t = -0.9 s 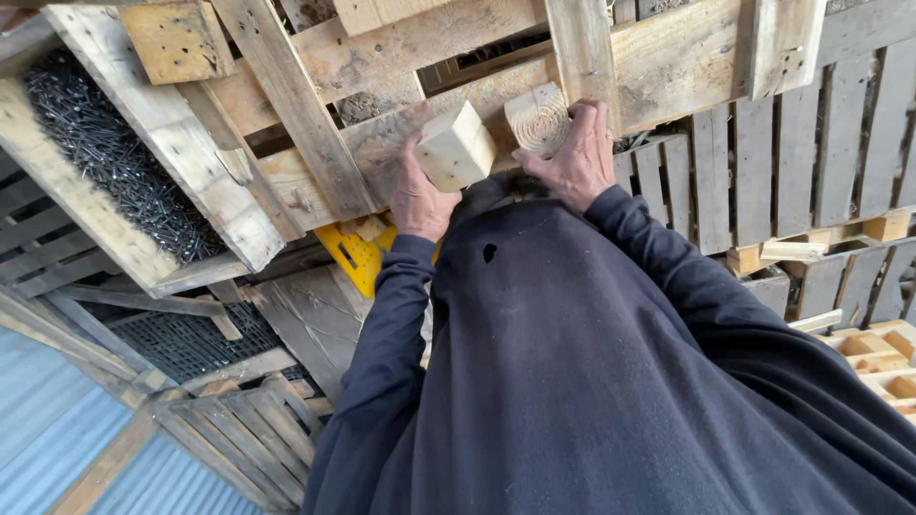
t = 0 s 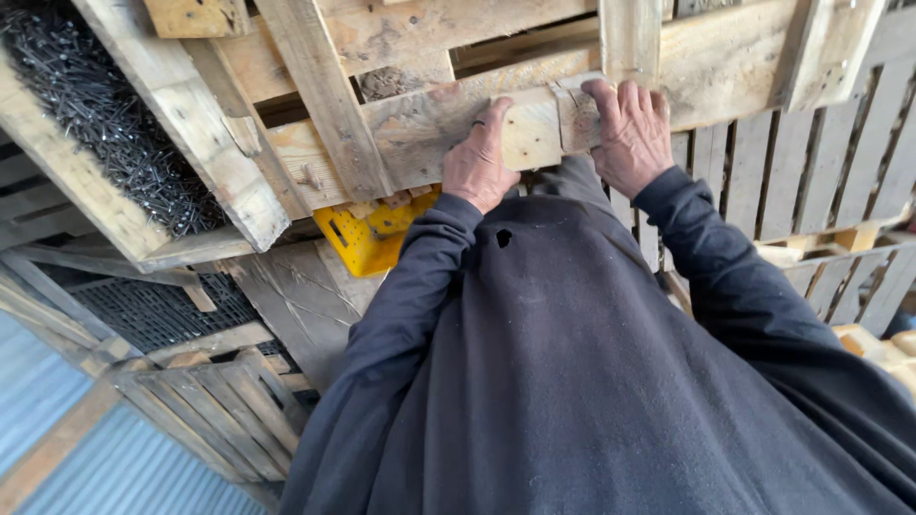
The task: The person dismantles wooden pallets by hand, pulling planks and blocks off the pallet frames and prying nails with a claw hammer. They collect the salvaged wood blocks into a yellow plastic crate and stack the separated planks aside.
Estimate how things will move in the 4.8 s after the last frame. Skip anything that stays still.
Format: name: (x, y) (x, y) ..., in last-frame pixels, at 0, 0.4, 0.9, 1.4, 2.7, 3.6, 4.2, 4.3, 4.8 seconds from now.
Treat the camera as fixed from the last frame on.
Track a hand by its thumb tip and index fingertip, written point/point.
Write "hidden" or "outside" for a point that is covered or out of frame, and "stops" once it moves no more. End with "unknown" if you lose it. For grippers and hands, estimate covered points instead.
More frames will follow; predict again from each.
pale wooden block: (527, 132) (405, 112) (384, 120) stops
grey wooden block with ring grain: (580, 114) (581, 99) (585, 98) (577, 93) (541, 87) hidden hidden hidden hidden
yellowish wooden block with nail holes: (197, 16) (197, 16) (197, 16) outside (706, 50) (774, 69) stops
left hand: (516, 171)/(506, 100) (413, 150)/(383, 90) (335, 79)/(211, 20) (229, 30)/(283, 29) (547, 129)/(514, 53) (609, 37)/(595, 35) (610, 16)/(599, 18) (614, 7)/outside (723, 59)/outside
right hand: (613, 141)/(592, 90) (597, 131)/(594, 73) (604, 130)/(598, 70) (593, 124)/(585, 63) (676, 96)/(710, 10) outside outside outside (653, 69)/(669, 45)

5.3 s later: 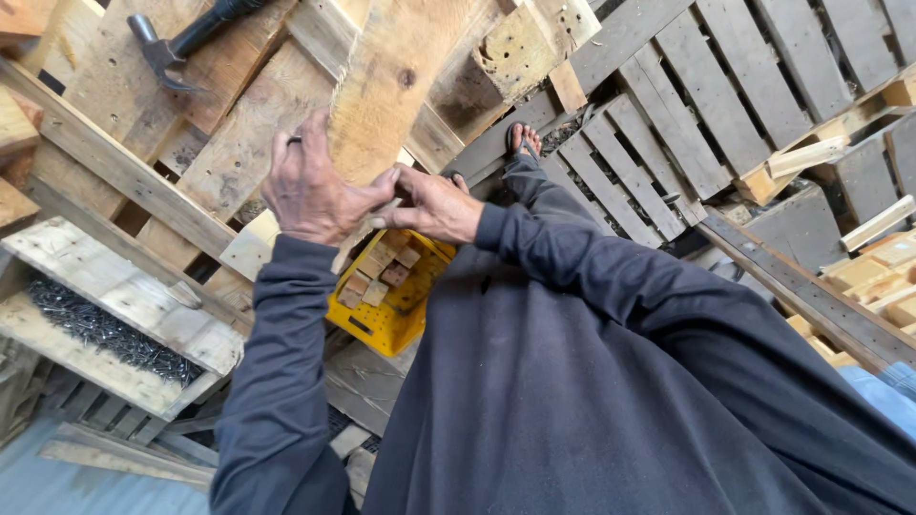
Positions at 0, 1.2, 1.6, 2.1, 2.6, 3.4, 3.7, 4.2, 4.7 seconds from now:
long light wooden plank: (394, 79) (408, 153) (396, 168) (436, 141) (404, 149) (388, 153) (391, 146) (415, 131) (385, 162)
left hand: (393, 172)/(328, 111) (432, 182)/(407, 83) (487, 153)/(438, 57) (478, 126)/(435, 66) (369, 237)/(305, 171) (333, 179)/(306, 155) (354, 216)/(298, 156) (376, 222)/(308, 160) (514, 122)/(474, 35)
right hand: (387, 218)/(387, 189) (524, 104)/(501, 24) (523, 110)/(500, 25) (524, 115)/(524, 99) unknown

